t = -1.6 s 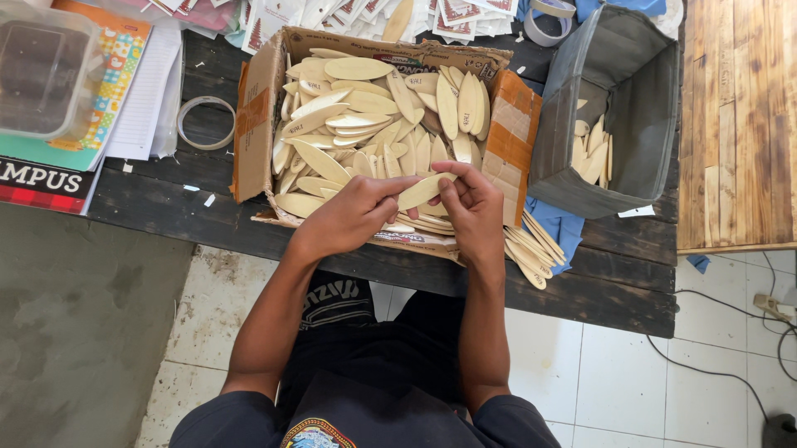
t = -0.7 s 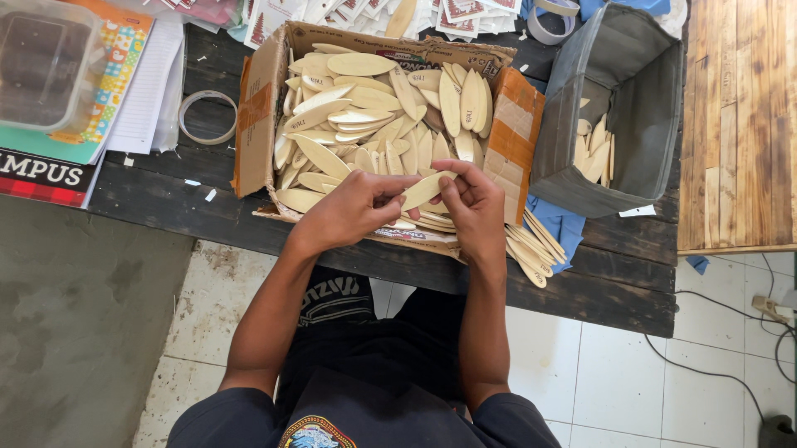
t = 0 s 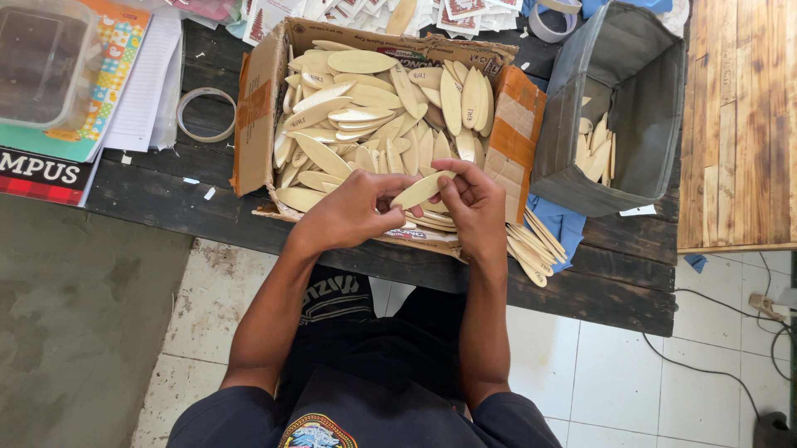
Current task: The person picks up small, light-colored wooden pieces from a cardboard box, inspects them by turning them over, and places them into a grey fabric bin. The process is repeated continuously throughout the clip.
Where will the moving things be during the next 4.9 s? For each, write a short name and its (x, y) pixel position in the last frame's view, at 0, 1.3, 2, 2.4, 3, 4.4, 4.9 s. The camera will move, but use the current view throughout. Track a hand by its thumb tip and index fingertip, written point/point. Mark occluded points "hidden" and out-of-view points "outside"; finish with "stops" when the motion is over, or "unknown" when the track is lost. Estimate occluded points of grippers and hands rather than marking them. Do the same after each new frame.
left hand: (397, 213)/(425, 186) (401, 214)/(434, 184) (403, 204)/(419, 204) (409, 206)/(417, 207) (408, 204)/(414, 210) (403, 195)/(414, 197) (405, 195)/(416, 199)
right hand: (441, 180)/(436, 160) (444, 178)/(439, 160) (436, 182)/(429, 165) (434, 183)/(428, 168) (421, 194)/(415, 169) (435, 191)/(435, 176) (427, 196)/(435, 178)

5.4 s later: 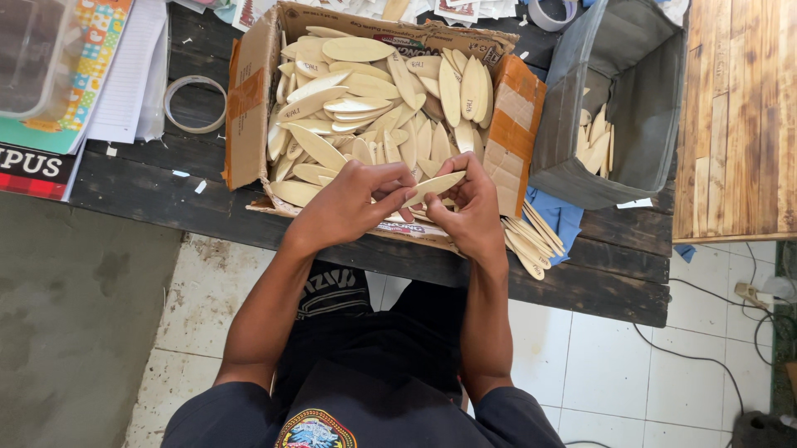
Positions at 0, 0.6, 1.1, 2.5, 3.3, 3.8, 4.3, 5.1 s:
left hand: (410, 193)/(413, 200) (407, 191)/(407, 198) (407, 193)/(406, 197) (406, 200)/(405, 204) (409, 200)/(405, 204) (408, 197)/(404, 203) (410, 197)/(408, 203) (411, 213)/(414, 216)
right hand: (425, 199)/(441, 174) (426, 199)/(439, 175) (436, 194)/(440, 177) (448, 186)/(426, 177) (452, 184)/(429, 176) (457, 184)/(434, 175) (448, 184)/(429, 177) (442, 195)/(429, 190)

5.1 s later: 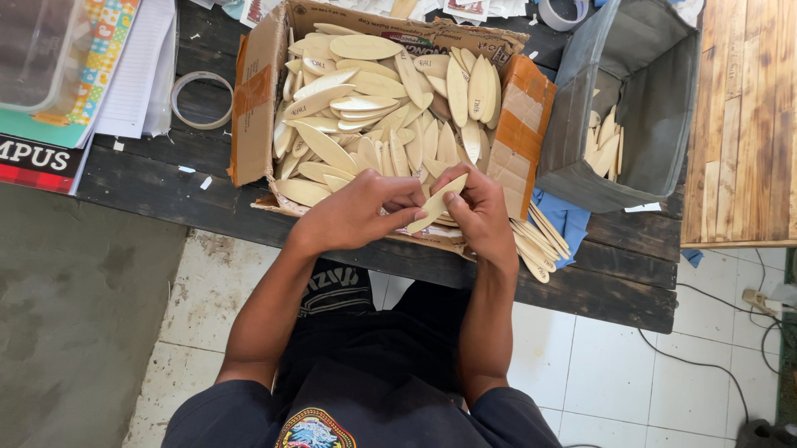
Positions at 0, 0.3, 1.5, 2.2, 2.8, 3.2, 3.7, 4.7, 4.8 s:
pale oval wooden piece: (436, 204) (436, 199) (435, 192) (439, 200) (435, 186) (434, 190) (437, 190) stops
left hand: (415, 213)/(418, 217) (417, 210)/(417, 213) (417, 200)/(414, 206) (416, 208)/(408, 215) (415, 198)/(415, 199) (412, 201)/(410, 203) (412, 203)/(411, 205) (413, 199)/(416, 199) (415, 204)/(421, 196)
right hand: (446, 196)/(433, 190) (449, 195)/(431, 183) (441, 191)/(428, 183) (438, 199)/(429, 193) (433, 192)/(427, 186) (441, 193)/(437, 193) (437, 194)/(440, 193) (422, 200)/(431, 184) (430, 199)/(437, 185)

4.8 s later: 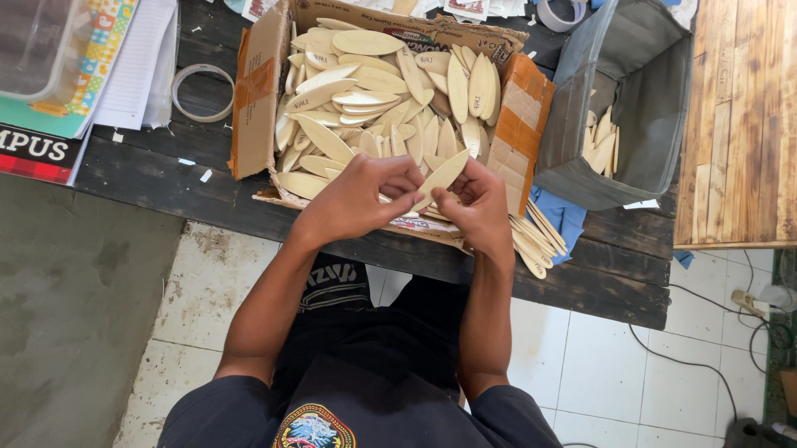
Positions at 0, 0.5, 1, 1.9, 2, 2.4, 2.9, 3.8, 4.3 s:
left hand: (417, 197)/(423, 189) (417, 203)/(417, 190) (414, 197)/(422, 195) (414, 192)/(423, 193) (417, 195)/(429, 192) (411, 215)/(426, 191) (405, 213)/(425, 196) (406, 201)/(424, 190) (415, 205)/(419, 198)
right hand: (431, 194)/(439, 180) (423, 189)/(431, 183) (423, 189)/(429, 180) (429, 187)/(435, 179) (431, 182)/(436, 173) (429, 184)/(435, 175) (428, 184)/(434, 177) (426, 188)/(433, 180) (436, 181)/(454, 142)

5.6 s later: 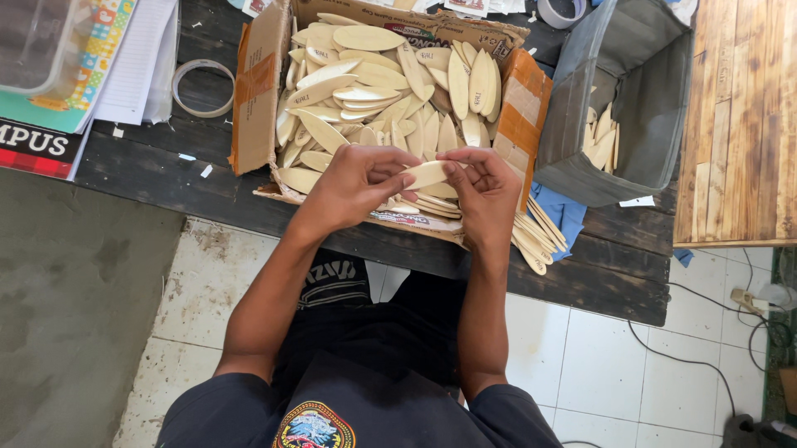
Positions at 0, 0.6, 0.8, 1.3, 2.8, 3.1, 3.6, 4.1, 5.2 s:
pale oval wooden piece: (426, 174) (439, 172) (438, 164) (439, 163) hidden hidden hidden hidden hidden
pale oval wooden piece: hidden hidden hidden hidden (401, 147) (407, 149) (417, 155) stops
left hand: (410, 182)/(425, 167) (409, 184)/(434, 160) (405, 166)/(424, 143) (411, 144)/(420, 170) (394, 129)/(395, 150) (390, 126)/(390, 112) (396, 144)/(390, 137) (397, 146)/(392, 139) (400, 149)/(393, 143)
right hand: (444, 161)/(451, 153) (462, 156)/(463, 141) (465, 156)/(460, 133) (462, 160)/(468, 147) (387, 210)/(386, 196) (427, 166)/(424, 159) (449, 164)/(433, 150) (443, 166)/(430, 148) (440, 169)/(433, 150)

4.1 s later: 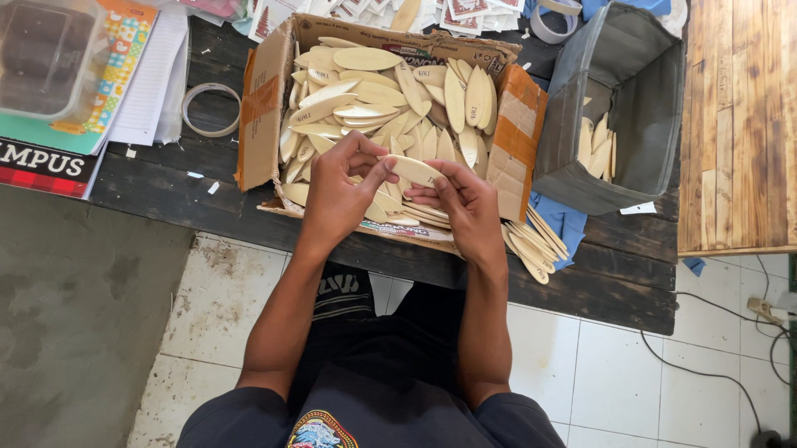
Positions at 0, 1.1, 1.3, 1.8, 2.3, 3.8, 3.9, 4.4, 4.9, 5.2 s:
pale oval wooden piece: (415, 171) (418, 171) (418, 171) (420, 175) (430, 170) (414, 192) (414, 192) (415, 186) stops
left hand: (394, 160)/(388, 153) (396, 163)/(390, 157) (395, 160)/(390, 156) (396, 165)/(392, 162) (405, 179)/(404, 168) (412, 195)/(406, 203) (413, 193)/(405, 203) (405, 175)/(412, 194) (404, 182)/(418, 184) (406, 184)/(420, 189)
right hand: (439, 179)/(426, 161) (437, 181)/(429, 163) (444, 181)/(428, 163) (430, 186)/(429, 170) (441, 177)/(454, 151) (441, 188)/(431, 175) (443, 183)/(429, 173) (438, 174)/(425, 173) (441, 178)/(434, 171) (442, 184)/(435, 175)

